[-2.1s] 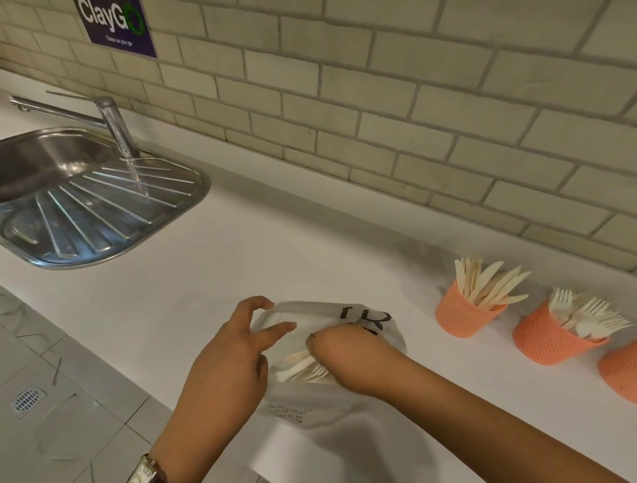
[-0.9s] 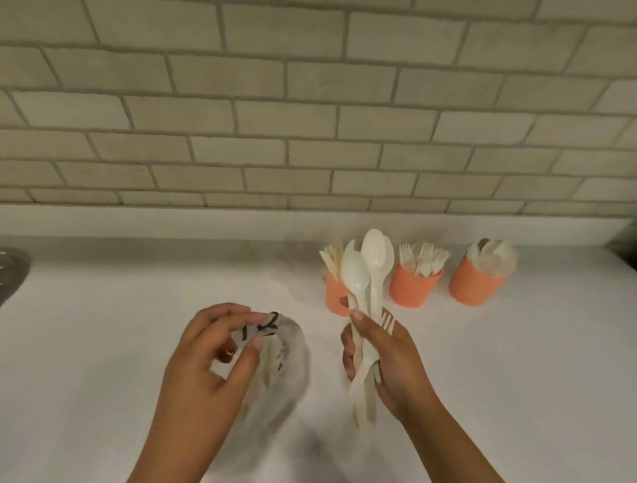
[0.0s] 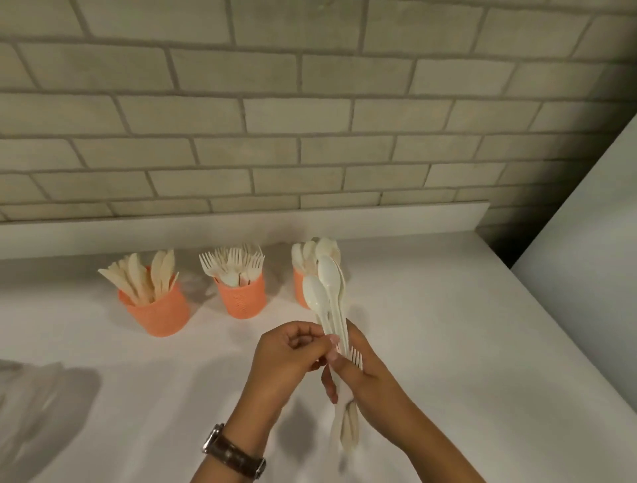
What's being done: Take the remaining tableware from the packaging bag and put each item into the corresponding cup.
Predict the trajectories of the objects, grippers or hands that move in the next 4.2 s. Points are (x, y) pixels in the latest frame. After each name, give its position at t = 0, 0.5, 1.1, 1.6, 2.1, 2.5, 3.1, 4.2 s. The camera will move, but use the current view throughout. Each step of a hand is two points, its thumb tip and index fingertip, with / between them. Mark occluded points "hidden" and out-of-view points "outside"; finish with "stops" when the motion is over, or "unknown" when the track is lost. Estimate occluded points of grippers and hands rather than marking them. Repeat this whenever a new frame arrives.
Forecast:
bunch of white plastic cutlery: (341, 354) (387, 335) (379, 335) (357, 346) (369, 364) (394, 352) (390, 345) (343, 362)
white plastic spoon: (322, 317) (295, 231) (312, 265) hidden hidden hidden hidden hidden
white plastic spoon: (334, 294) (388, 284) (375, 280) (345, 287) (338, 243) (320, 241) (320, 267) (322, 267)
white plastic fork: (344, 398) (382, 365) (374, 367) (354, 377) (362, 375) (377, 356) (378, 354) (265, 350)
left hand: (334, 337)/(330, 337) (304, 238)/(296, 239) (328, 269)/(311, 255) (343, 285)/(351, 287) (338, 242)/(340, 243) (322, 239)/(325, 238) (320, 278)/(315, 258) (273, 334)/(287, 328)
right hand: (325, 346)/(313, 318) (383, 313)/(367, 315) (374, 310)/(362, 314) (347, 312)/(330, 323) (349, 321)/(330, 316) (383, 305)/(371, 302) (389, 307)/(369, 300) (330, 339)/(327, 329)

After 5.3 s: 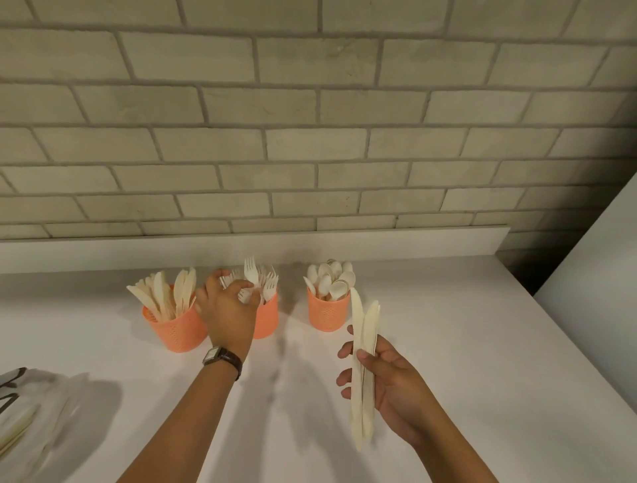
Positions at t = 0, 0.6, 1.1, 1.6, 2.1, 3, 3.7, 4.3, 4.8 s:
translucent plastic bag: (30, 423) (30, 423) (30, 423) (30, 423) (30, 423) (42, 438) (27, 433) (49, 413) (16, 465)
bunch of white plastic cutlery: (363, 368) (302, 364) (163, 290) (151, 297) hidden hidden hidden hidden hidden
white plastic fork: (251, 279) (233, 280) hidden hidden hidden hidden hidden hidden hidden
left hand: (259, 293)/(251, 288) (219, 333)/(222, 327) (34, 363)/(35, 361) outside outside outside outside outside outside/(1, 370)
right hand: (355, 351)/(342, 336) (296, 359)/(282, 346) (162, 288)/(150, 279) (144, 312)/(147, 306) outside (13, 460)/(12, 448) outside outside outside

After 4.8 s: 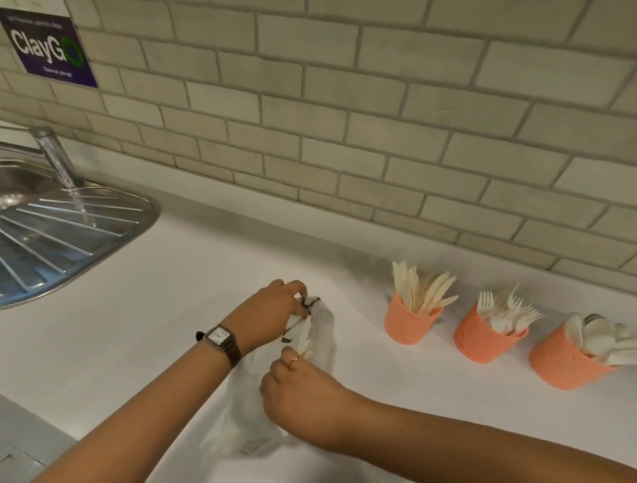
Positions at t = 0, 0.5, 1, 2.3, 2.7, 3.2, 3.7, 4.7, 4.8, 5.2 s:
translucent plastic bag: (264, 378) (299, 351) (310, 351) stops
bunch of plastic spoons and knives: (299, 344) (339, 352) (361, 349) (485, 383) outside outside outside outside outside outside
white plastic spoon: hidden (352, 371) (376, 373) (493, 428) outside outside outside (634, 343) stops
left hand: (287, 304)/(313, 310) (241, 314)/(287, 307) (299, 310)/(271, 279) (360, 368)/(352, 337) outside outside outside outside outside outside
right hand: (306, 406)/(302, 408) (388, 395)/(370, 375) (400, 413)/(379, 378) (466, 393)/(456, 393) (620, 449)/(596, 457) outside outside outside outside outside

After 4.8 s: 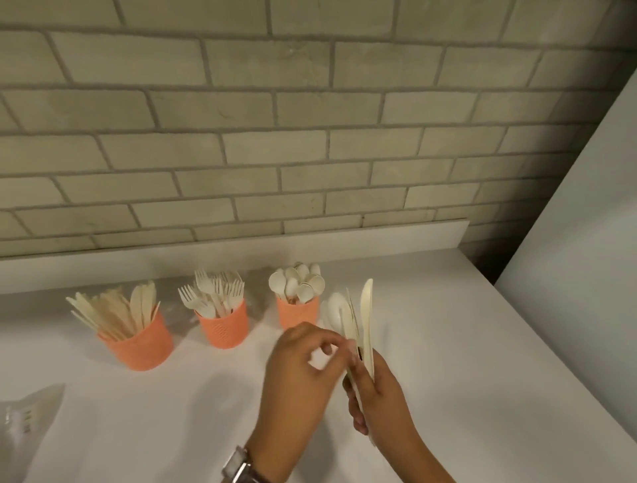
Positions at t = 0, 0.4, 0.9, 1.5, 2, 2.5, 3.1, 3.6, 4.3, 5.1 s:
bunch of plastic spoons and knives: (355, 344) (295, 325) (286, 361) (297, 344) (309, 353) (307, 350) (298, 359) (291, 364) (290, 342) (302, 359)
cream plastic knife: (367, 324) (324, 328) (88, 299) hidden hidden hidden hidden hidden hidden hidden
cream plastic knife: (349, 329) (322, 336) (287, 346) (296, 330) (307, 353) (71, 281) (93, 308) (70, 303) (70, 321) (70, 321)
cream plastic knife: hidden hidden hidden (308, 338) (318, 342) (315, 333) (307, 342) (299, 344) (301, 361) (65, 289)
left hand: (355, 343)/(352, 343) (335, 338)/(327, 333) (102, 297)/(89, 304) (249, 346)/(242, 353) (296, 350)/(298, 355) (67, 283)/(77, 290) (102, 308)/(101, 310) (57, 349)/(79, 348) (304, 344)/(296, 350) (77, 293)/(81, 297)
right hand: (351, 353)/(342, 361) (306, 372)/(295, 371) (283, 364)/(283, 382) (290, 357)/(290, 363) (292, 371)/(292, 353) (301, 359)/(296, 367) (292, 366)/(286, 370) (284, 371)/(280, 377) (291, 371)/(284, 375) (297, 366)/(294, 365)

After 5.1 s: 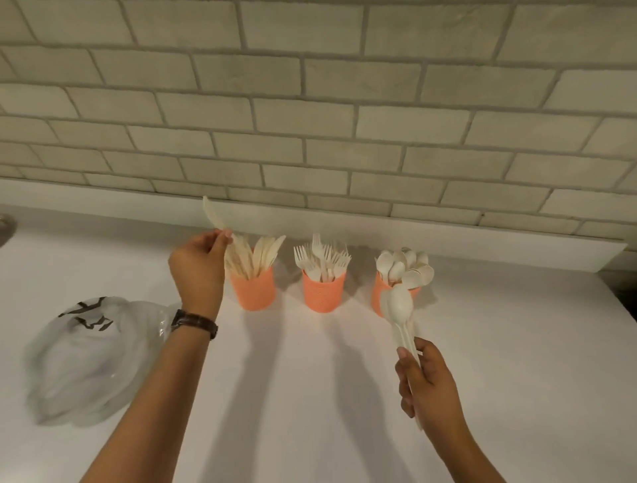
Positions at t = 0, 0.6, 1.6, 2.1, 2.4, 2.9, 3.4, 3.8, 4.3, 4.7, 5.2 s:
bunch of plastic spoons and knives: (406, 344) (417, 332) (415, 330) (405, 335) (397, 341) (305, 317) (179, 311) (185, 307) (347, 261) (392, 263) (403, 273)
cream plastic knife: (220, 227) (252, 248) hidden hidden hidden hidden hidden hidden hidden hidden hidden
cream plastic knife: hidden hidden hidden hidden (416, 339) (403, 331) (258, 243) (255, 259) hidden hidden hidden
left hand: (228, 233)/(229, 236) (266, 270)/(260, 262) (430, 348)/(438, 347) (410, 335)/(429, 332) (398, 336)/(414, 336) (307, 317)/(320, 308) (184, 312)/(191, 302) (188, 309)/(195, 300) (352, 273)/(357, 265) (397, 271)/(399, 268) (395, 286)/(393, 275)
right hand: (399, 349)/(397, 347) (411, 336)/(403, 341) (425, 356)/(414, 340) (422, 349)/(405, 329) (427, 360)/(417, 342) (395, 332)/(391, 324) (256, 249)/(255, 250) (248, 273)/(250, 276) (378, 337)/(372, 343) (437, 350)/(430, 355) (416, 340)/(407, 347)

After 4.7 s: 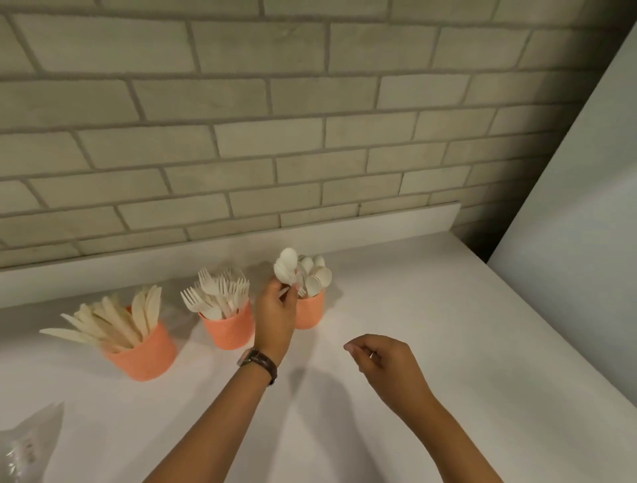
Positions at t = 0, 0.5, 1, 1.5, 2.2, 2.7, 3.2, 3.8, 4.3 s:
translucent plastic bag: (25, 448) (25, 448) (25, 448) (25, 448) outside outside outside outside outside
bunch of plastic spoons and knives: (290, 276) (303, 282) hidden hidden hidden hidden hidden hidden hidden
left hand: (296, 283)/(297, 279) (299, 297)/(295, 287) outside/(32, 478) outside outside outside outside outside outside
right hand: (350, 347)/(345, 354) (328, 346)/(323, 356) (156, 446)/(151, 462) outside outside outside outside outside (123, 447)/(114, 461)

